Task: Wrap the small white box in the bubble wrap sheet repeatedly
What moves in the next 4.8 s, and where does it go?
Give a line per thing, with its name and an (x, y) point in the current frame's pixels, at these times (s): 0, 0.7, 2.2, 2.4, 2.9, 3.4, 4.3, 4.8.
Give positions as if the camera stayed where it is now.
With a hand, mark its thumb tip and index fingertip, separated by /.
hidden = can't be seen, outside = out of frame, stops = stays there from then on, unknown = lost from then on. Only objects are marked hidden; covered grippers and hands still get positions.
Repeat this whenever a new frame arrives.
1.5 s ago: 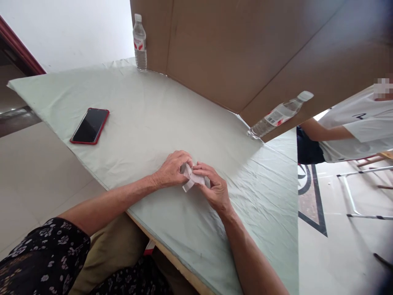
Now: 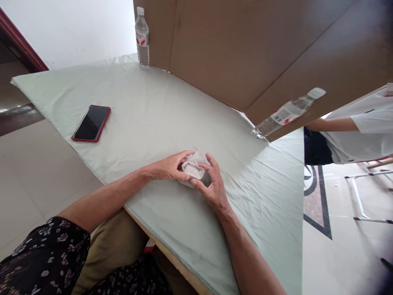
bubble wrap sheet: (193, 168) (193, 170) (189, 171) stops
left hand: (193, 179)/(195, 152) (193, 179)/(198, 154) (191, 166)/(195, 161) (192, 164)/(194, 166) (189, 163)/(191, 164) (189, 168)/(194, 156) (176, 152)/(181, 144) (176, 160)/(174, 147)
right hand: (191, 179)/(196, 166) (191, 178)/(194, 165) (197, 163)/(196, 163) (194, 171)/(190, 173) (196, 176)/(203, 157) (186, 180)/(195, 157) (196, 175)/(200, 157) (215, 169)/(218, 160)

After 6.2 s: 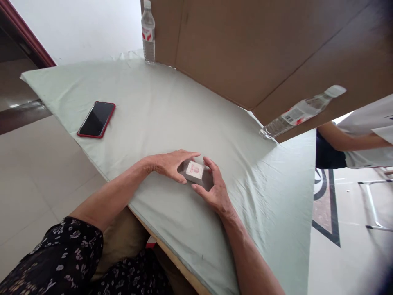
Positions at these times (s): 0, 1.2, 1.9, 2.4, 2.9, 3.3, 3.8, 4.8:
small white box with red logo: (195, 171) (193, 169) (189, 178) (187, 173) stops
bubble wrap sheet: (194, 172) (194, 170) (197, 167) (194, 166) (198, 163) (201, 159) (199, 159) (196, 173)
left hand: (185, 182)/(201, 156) (187, 174)/(197, 167) (198, 165)/(203, 148) (193, 154)/(196, 154) (194, 154)/(192, 153) (187, 155)/(185, 158) (171, 146)/(174, 143) (187, 168)/(198, 149)
right hand: (193, 183)/(204, 159) (204, 163)/(200, 164) (219, 137)/(218, 139) (212, 152)/(214, 158) (214, 155)/(211, 162) (219, 154)/(215, 159) (229, 156)/(230, 155) (203, 170)/(203, 162)

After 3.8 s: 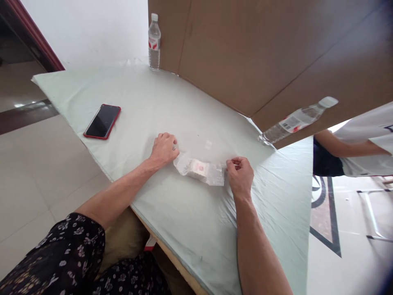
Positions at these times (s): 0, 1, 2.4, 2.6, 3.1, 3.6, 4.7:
small white box with red logo: (199, 169) (199, 169) (199, 169) (199, 169) (245, 179) (196, 163) (196, 164)
bubble wrap sheet: (200, 162) (197, 175) (192, 165) stops
left hand: (173, 148)/(176, 146) (188, 170)/(199, 152) (181, 175)/(189, 148) (185, 173)/(194, 153) (185, 171)/(194, 150) (183, 173)/(193, 149) (182, 163)/(196, 148)
right hand: (229, 160)/(230, 159) (204, 172)/(204, 165) (200, 191)/(199, 165) (201, 189)/(200, 167) (241, 180)/(242, 170) (199, 170)/(195, 155) (200, 180)/(201, 173)

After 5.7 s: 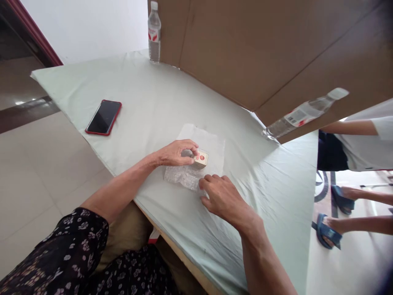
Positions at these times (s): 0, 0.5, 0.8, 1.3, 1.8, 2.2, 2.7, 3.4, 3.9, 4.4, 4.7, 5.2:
bubble wrap sheet: (196, 159) (201, 152) (200, 148) (201, 149) (201, 151) (201, 152) (201, 150) (196, 151) (198, 149) (205, 151) (207, 151) (209, 157)
left hand: (191, 161)/(196, 158) (196, 172)/(200, 161) (195, 162)/(196, 162) (198, 156)/(194, 158) (198, 157)/(192, 159) (197, 158)/(197, 154) (192, 158)/(196, 151) (175, 155)/(169, 150) (183, 159)/(182, 158) (194, 158)/(195, 157) (195, 161)/(196, 162) (195, 162)/(202, 158)
right hand: (205, 194)/(202, 191) (216, 171)/(212, 173) (212, 164)/(212, 162) (207, 159)/(208, 162) (207, 159)/(208, 163) (210, 159)/(210, 159) (198, 162)/(194, 163) (195, 164)/(191, 162) (194, 164)/(191, 156) (201, 168)/(197, 166) (206, 169)/(198, 166) (232, 168)/(231, 164)

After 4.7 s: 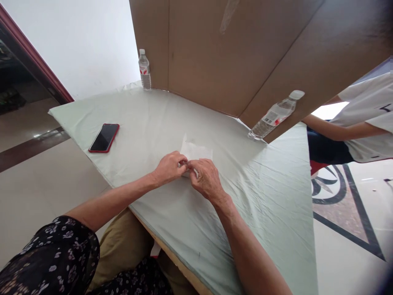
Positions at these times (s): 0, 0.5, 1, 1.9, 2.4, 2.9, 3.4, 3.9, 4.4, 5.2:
bubble wrap sheet: (196, 157) (197, 162) (196, 162) (190, 158) (191, 158) (191, 157) (192, 158) (192, 157) (191, 162) (187, 170)
left hand: (183, 166)/(185, 166) (184, 167)/(190, 163) (186, 166)/(189, 162) (186, 169)/(191, 158) (186, 170)/(192, 157) (186, 169)/(194, 164) (187, 170)/(195, 160) (187, 169)/(191, 164) (187, 167)/(188, 153) (183, 169)/(187, 164)
right hand: (194, 171)/(187, 170) (215, 167)/(215, 165) (201, 166)/(213, 160) (192, 167)/(194, 154) (199, 161)/(198, 149) (197, 157)/(198, 148) (188, 153)/(193, 152) (191, 149)/(192, 150) unknown

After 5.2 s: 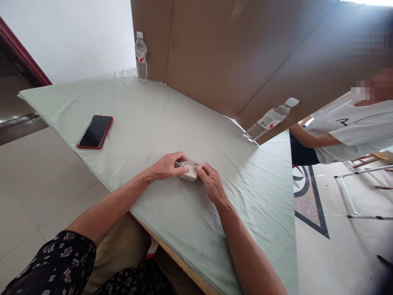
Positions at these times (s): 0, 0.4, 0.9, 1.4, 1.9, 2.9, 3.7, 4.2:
small white box with red logo: (190, 173) (189, 174) (188, 173) (189, 175) (189, 170) (188, 167) stops
left hand: (186, 169)/(189, 164) (189, 167)/(189, 166) (188, 171)/(190, 154) (190, 171)/(189, 153) (189, 165)/(193, 163) (187, 161)/(190, 161) (181, 165)/(186, 150) (181, 170)/(187, 147)
right hand: (196, 166)/(191, 164) (192, 169)/(190, 165) (190, 169)/(190, 165) (199, 157)/(193, 160) (191, 156)/(191, 158) (185, 173)/(189, 156) (185, 178)/(194, 152) (186, 174)/(191, 155)

